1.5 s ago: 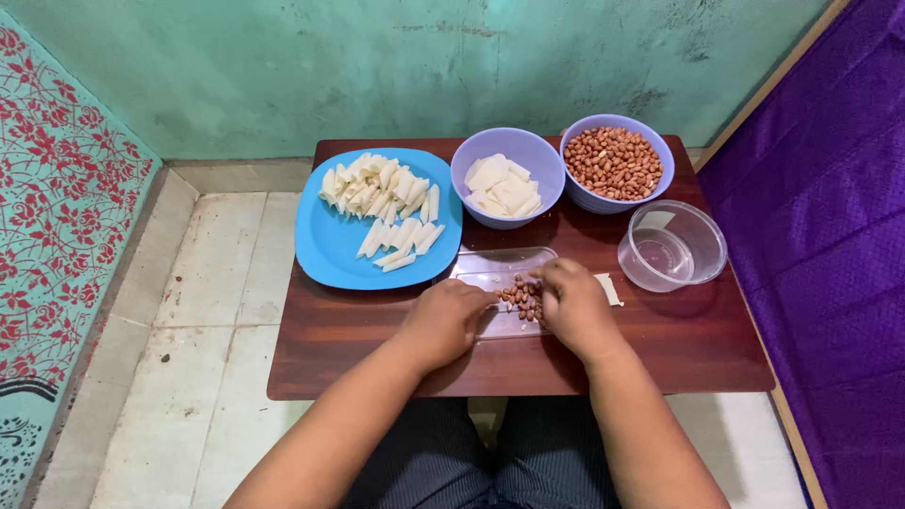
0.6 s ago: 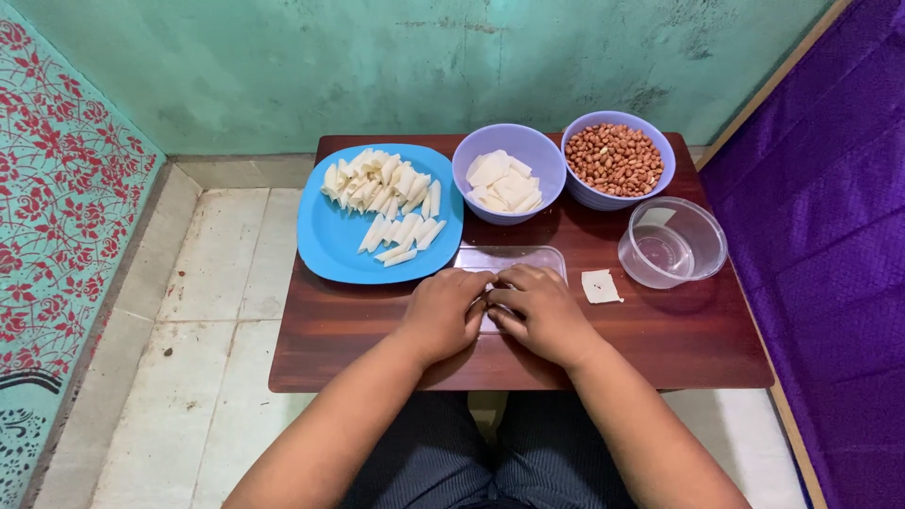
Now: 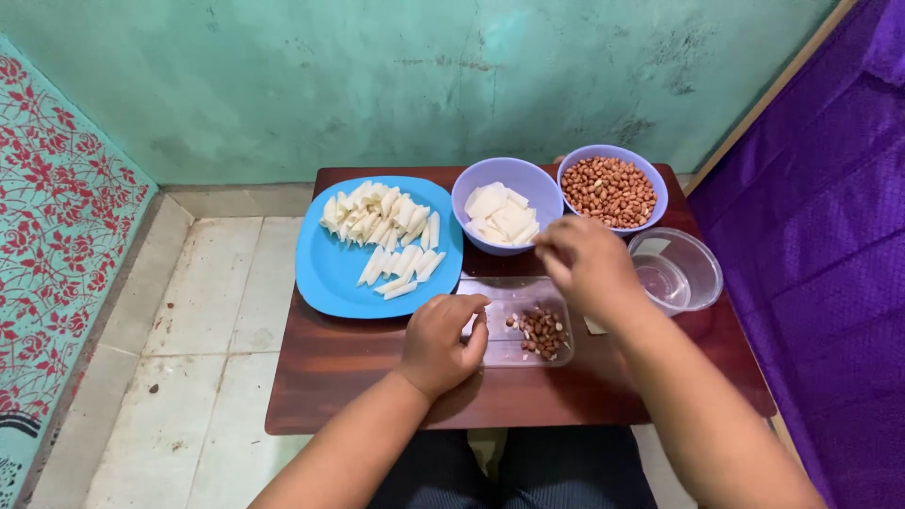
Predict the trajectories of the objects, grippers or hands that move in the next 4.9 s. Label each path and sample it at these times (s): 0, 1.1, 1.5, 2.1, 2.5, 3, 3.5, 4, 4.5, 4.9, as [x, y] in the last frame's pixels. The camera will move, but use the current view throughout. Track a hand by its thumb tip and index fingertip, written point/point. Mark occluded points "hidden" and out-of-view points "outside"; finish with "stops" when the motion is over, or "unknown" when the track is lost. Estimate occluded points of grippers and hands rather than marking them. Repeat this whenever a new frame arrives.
small white dough wrapper: hidden hidden [508, 306] [506, 330] [497, 328] [502, 326] [497, 320] [491, 315] [507, 288] [516, 272]
left hand: [480, 318]/[489, 305] [474, 315]/[484, 298] [508, 333]/[492, 299] [502, 332]/[498, 330] [490, 319]/[489, 313] [484, 325]/[498, 329] [485, 324]/[496, 315] [487, 323]/[494, 307] [506, 306]/[517, 286] [508, 290]/[520, 274]
right hand: [541, 256]/[537, 245] [532, 196]/[523, 196] [517, 312]/[511, 308] [495, 338]/[507, 314] [512, 330]/[504, 330] [520, 324]/[509, 315] [514, 329]/[515, 318] [504, 330]/[506, 324] [527, 315]/[526, 305] [529, 299]/[531, 288]

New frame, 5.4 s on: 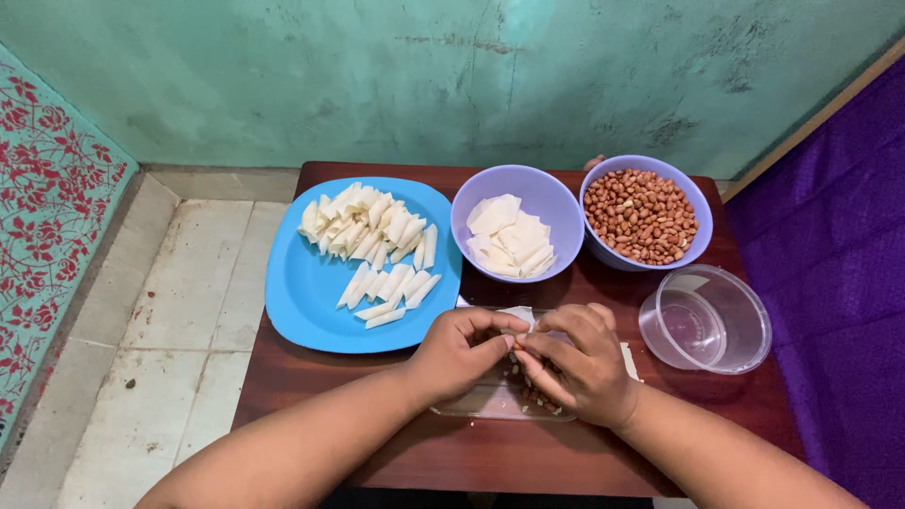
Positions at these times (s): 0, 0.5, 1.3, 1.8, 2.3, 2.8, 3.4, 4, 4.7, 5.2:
small white dough wrapper: [519, 320] [517, 319] [517, 319] [516, 322] [512, 329] [520, 335] [517, 334] [519, 335] stops
left hand: [511, 339]/[525, 328] [515, 345]/[529, 320] [517, 343]/[520, 315] [521, 342]/[524, 314] [509, 343]/[502, 281] [518, 345]/[515, 297] [519, 338]/[529, 323] [522, 345]/[522, 330] stops
right hand: [521, 350]/[524, 340] [526, 347]/[527, 337] [527, 345]/[525, 337] [527, 346]/[526, 338] [525, 352]/[523, 346] [528, 348]/[532, 343] [529, 348]/[531, 341] [515, 363]/[532, 312] [530, 344]/[529, 331] [529, 342]/[530, 331]

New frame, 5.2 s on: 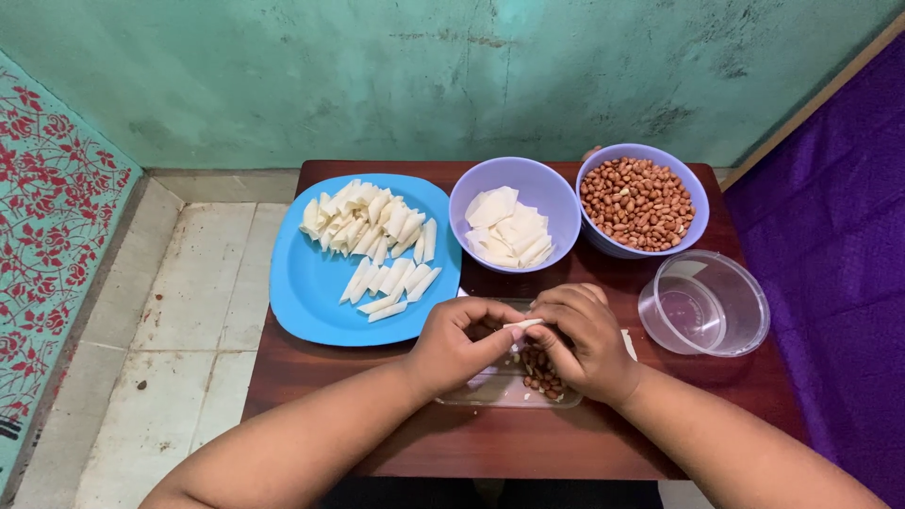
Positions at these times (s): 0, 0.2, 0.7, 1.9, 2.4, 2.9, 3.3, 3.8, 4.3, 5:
small white dough wrapper: [523, 325] [530, 325] [528, 321] hidden hidden hidden hidden hidden hidden [477, 321]
left hand: [521, 330]/[523, 318] [517, 333]/[518, 322] [522, 330]/[525, 311] [366, 294]/[369, 295] [367, 297]/[372, 301] [362, 290]/[366, 293] [386, 261]/[390, 258] [365, 292]/[367, 293] [370, 295]/[371, 294] [467, 327]/[474, 323]
right hand: [529, 328]/[529, 318] [527, 333]/[533, 309] [533, 326]/[537, 319] [525, 330]/[527, 318] [524, 331]/[526, 316] [523, 330]/[527, 317] [522, 329]/[524, 315] [526, 324]/[524, 310] [526, 326]/[526, 313] [516, 335]/[514, 307]

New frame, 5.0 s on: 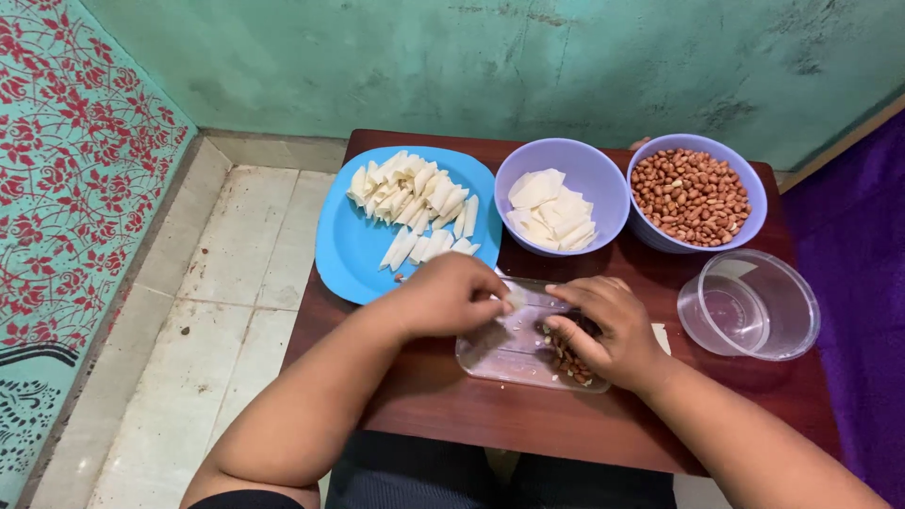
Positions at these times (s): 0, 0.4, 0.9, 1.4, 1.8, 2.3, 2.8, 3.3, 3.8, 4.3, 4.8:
small white dough wrapper: [511, 300] [536, 332] [545, 322] [547, 320] [552, 306] [558, 288] [557, 325] [551, 330] [550, 337] [560, 303] [547, 296]
left hand: [500, 305]/[506, 302] [499, 326]/[504, 315] [391, 264]/[393, 265] [416, 270]/[412, 260] [557, 340]/[562, 331] [545, 324]/[576, 312] [556, 317]/[571, 304] [554, 311]/[564, 309] [557, 322]/[568, 315] [556, 318]/[557, 305] [543, 293]/[547, 292]
right hand: [548, 317]/[549, 290] [550, 323]/[548, 316] [558, 314]/[558, 310] [560, 313]/[560, 308] [570, 307]/[568, 301] [571, 301]/[572, 303] [565, 314]/[563, 316] [553, 315]/[550, 301] [550, 323]/[554, 310] [571, 298]/[571, 283] [562, 302]/[557, 294]

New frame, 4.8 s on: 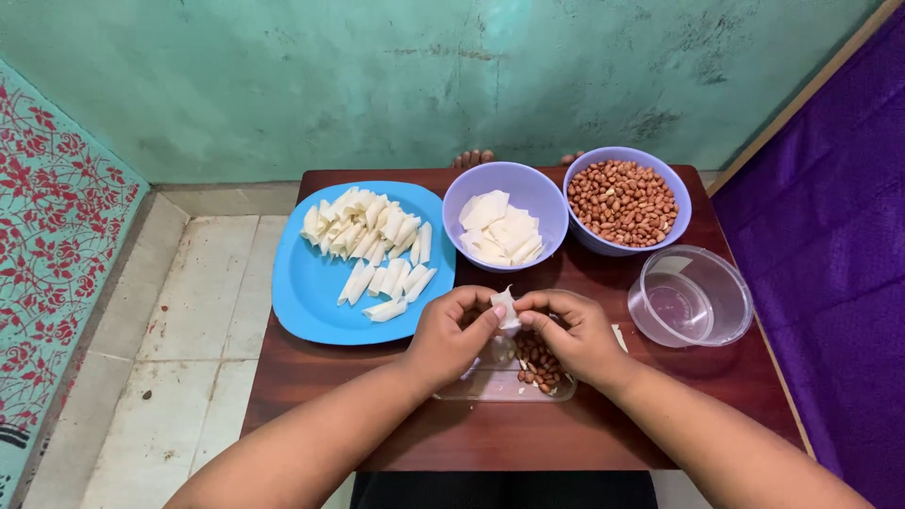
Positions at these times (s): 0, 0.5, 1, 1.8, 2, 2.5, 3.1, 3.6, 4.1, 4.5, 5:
left hand: [501, 307]/[504, 306] [507, 322]/[510, 306] [507, 314]/[513, 309] [512, 332]/[515, 302] [510, 332]/[515, 304] [512, 327]/[516, 309] [512, 336]/[518, 312] [503, 329]/[511, 314] [513, 329]/[517, 314] [509, 329]/[513, 315] [509, 321]/[512, 310]
right hand: [521, 314]/[515, 306] [535, 308]/[533, 301] [513, 337]/[508, 330] [510, 332]/[505, 320] [513, 333]/[507, 321] stops

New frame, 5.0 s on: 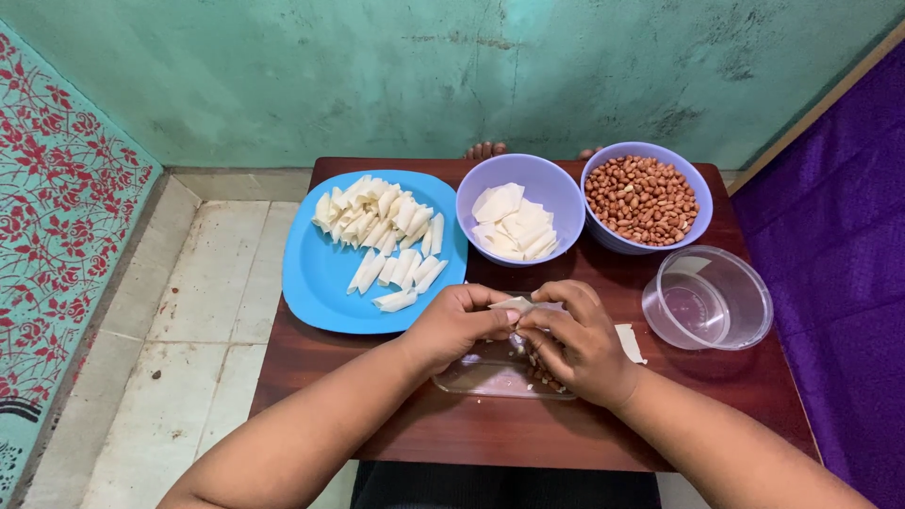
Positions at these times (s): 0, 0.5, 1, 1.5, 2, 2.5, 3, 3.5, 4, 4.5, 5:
left hand: [521, 317]/[525, 305] [528, 330]/[533, 305] [518, 321]/[522, 302] [517, 315]/[526, 302] [527, 343]/[526, 310] [523, 325]/[526, 315] [526, 326]/[526, 304] [523, 327]/[529, 314] [465, 306]/[471, 298] [378, 290]/[378, 291] [378, 285]/[378, 289]
right hand: [524, 328]/[525, 321] [524, 329]/[526, 322] [525, 329]/[523, 325] [524, 327]/[525, 322] [530, 323]/[541, 303] [516, 336]/[522, 294] [525, 322]/[525, 313] [527, 319]/[527, 315] [528, 326]/[535, 306] stops

